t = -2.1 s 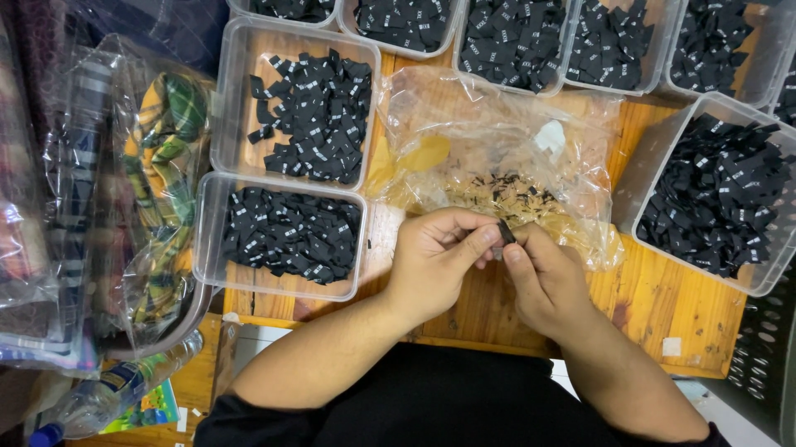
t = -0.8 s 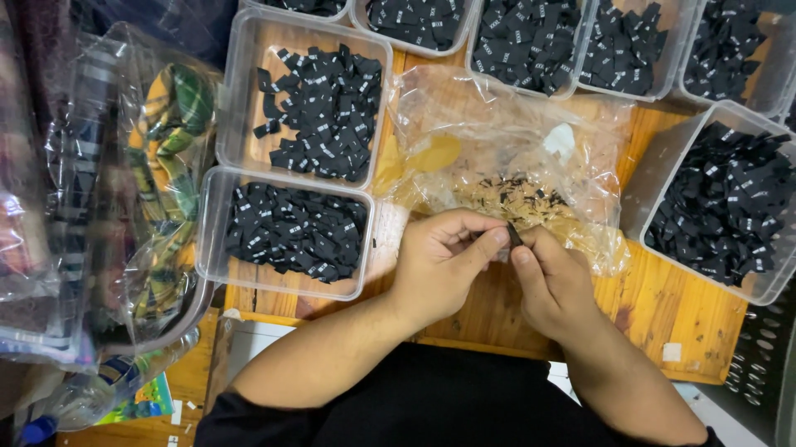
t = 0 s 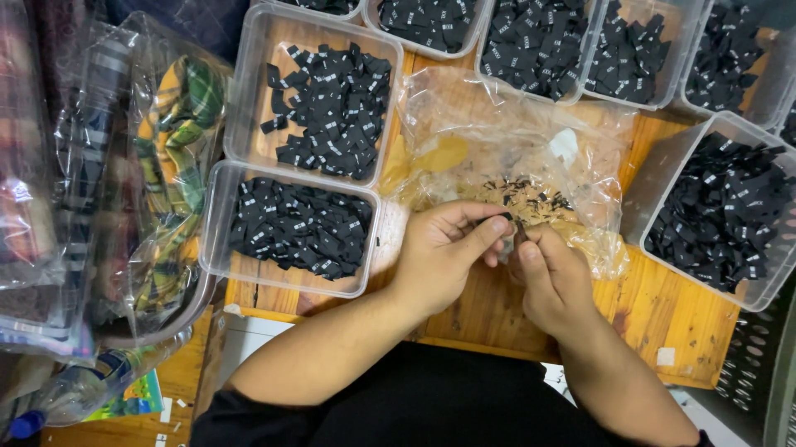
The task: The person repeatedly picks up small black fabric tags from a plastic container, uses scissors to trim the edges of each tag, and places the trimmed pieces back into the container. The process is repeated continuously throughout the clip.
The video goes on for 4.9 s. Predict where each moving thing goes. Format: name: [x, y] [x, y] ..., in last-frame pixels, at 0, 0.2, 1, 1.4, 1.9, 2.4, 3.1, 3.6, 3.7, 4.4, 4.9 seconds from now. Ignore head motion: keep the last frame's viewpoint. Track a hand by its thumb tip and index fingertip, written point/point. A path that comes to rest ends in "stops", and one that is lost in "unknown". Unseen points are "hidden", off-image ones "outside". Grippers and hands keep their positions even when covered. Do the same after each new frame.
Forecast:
right hand: [528, 242]/[507, 259] [523, 246]/[506, 258] [512, 242]/[500, 243] [516, 240]/[505, 241] [519, 241]/[504, 246] [518, 234]/[502, 245] [520, 241]/[504, 253] [533, 241]/[510, 257] [536, 240]/[513, 258] [535, 243]/[514, 263] [526, 245]/[509, 261]

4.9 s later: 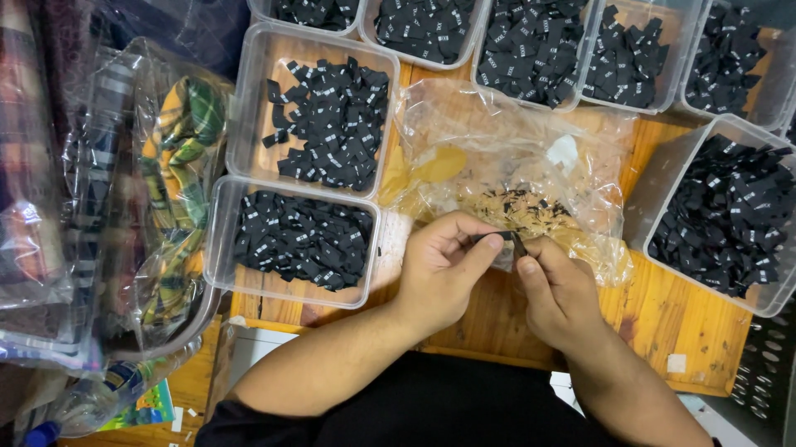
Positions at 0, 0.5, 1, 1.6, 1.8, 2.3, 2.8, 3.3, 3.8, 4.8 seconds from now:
small black scissors (thread snips): [519, 246] [519, 246] [520, 249] [521, 251] [520, 251] [521, 250] [521, 250] [519, 249] [521, 249] [553, 261]
left hand: [499, 236]/[503, 231] [501, 239]/[505, 234] [501, 239]/[504, 235] [502, 239]/[506, 237] [504, 242]/[507, 238] [504, 244]/[508, 240] [501, 241]/[506, 237] [503, 241]/[508, 238] [503, 241]/[508, 238] [516, 251]/[522, 244]
right hand: [527, 255]/[510, 271] [525, 254]/[510, 268] [528, 255]/[513, 270] [528, 257]/[513, 276] [527, 258]/[513, 277] [529, 258]/[514, 277] [530, 259]/[513, 278] [530, 256]/[513, 275] [529, 259]/[511, 277] [524, 252]/[524, 250]

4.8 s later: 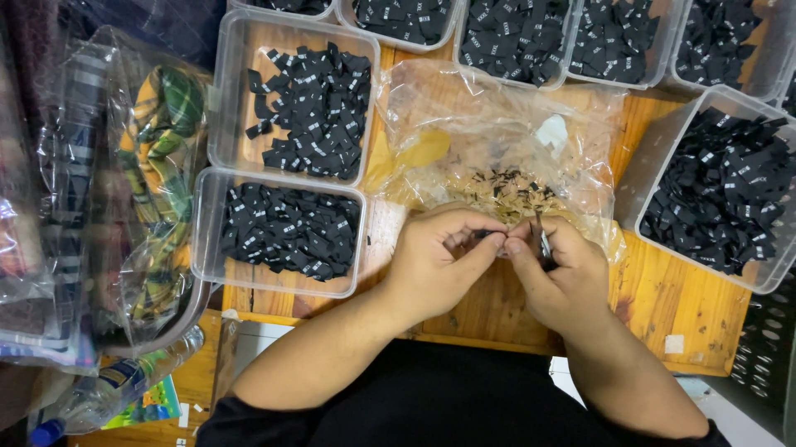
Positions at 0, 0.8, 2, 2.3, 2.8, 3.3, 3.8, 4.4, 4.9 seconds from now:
left hand: [504, 234]/[509, 226] [495, 223]/[495, 210] [497, 220]/[506, 214] [498, 225]/[508, 216] [493, 228]/[500, 227] [497, 234]/[499, 237] [484, 217]/[497, 222] [489, 216]/[502, 208] [503, 235]/[501, 223]
right hand: [514, 236]/[513, 234] [524, 232]/[522, 220] [502, 244]/[514, 230] [504, 244]/[518, 229] [517, 240]/[521, 229] [520, 238]/[523, 227] [514, 240]/[515, 229] [514, 234]/[513, 234] [507, 230]/[508, 229]

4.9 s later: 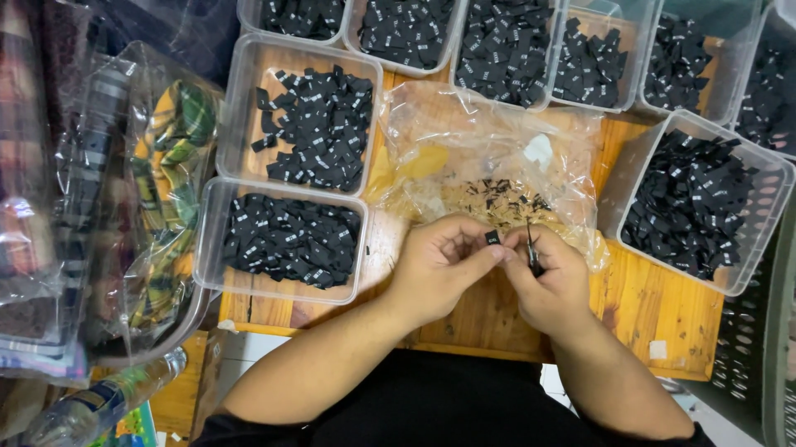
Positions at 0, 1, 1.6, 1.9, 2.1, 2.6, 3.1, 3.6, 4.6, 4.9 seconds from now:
small black scissors (thread snips): [532, 253] outside [652, 186] [636, 191] [629, 193] [794, 177] [714, 182] [710, 190] [590, 233] [595, 240]
clear plastic bag with trimmings: [488, 174] [488, 174] [488, 174] [488, 174] [500, 181] [499, 180] [506, 185] [525, 163] stops
left hand: [502, 249]/[500, 238] [502, 244]/[513, 229] [508, 240]/[516, 226] [521, 246]/[525, 233] [535, 267]/[541, 250] [531, 270]/[542, 255] [541, 255]/[553, 235] [534, 257]/[546, 242] [534, 224]/[534, 213] [525, 217]/[525, 205]
right hand: [504, 246]/[505, 245] outside/[793, 141] [630, 187]/[646, 182] [615, 198]/[627, 195] [605, 200]/[619, 191] [770, 168]/[750, 156] [694, 188]/[686, 179] [694, 188]/[693, 188] [540, 228]/[529, 230] [547, 232]/[544, 222]

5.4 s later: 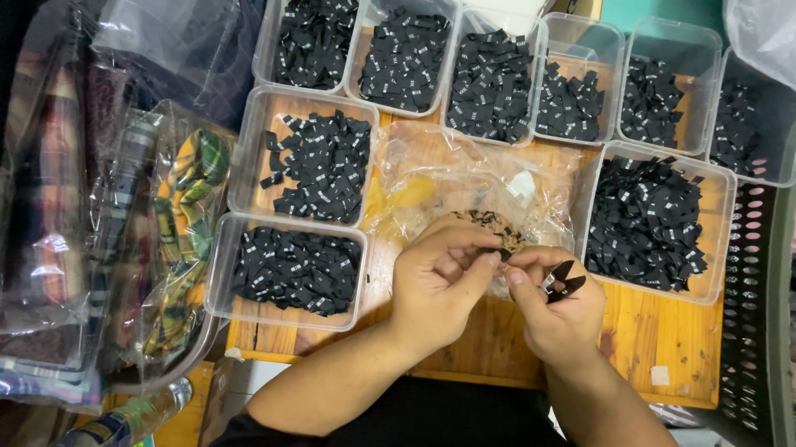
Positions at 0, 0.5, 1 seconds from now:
right hand: [513, 269]/[516, 264] [519, 260]/[521, 249] [517, 257]/[521, 251]

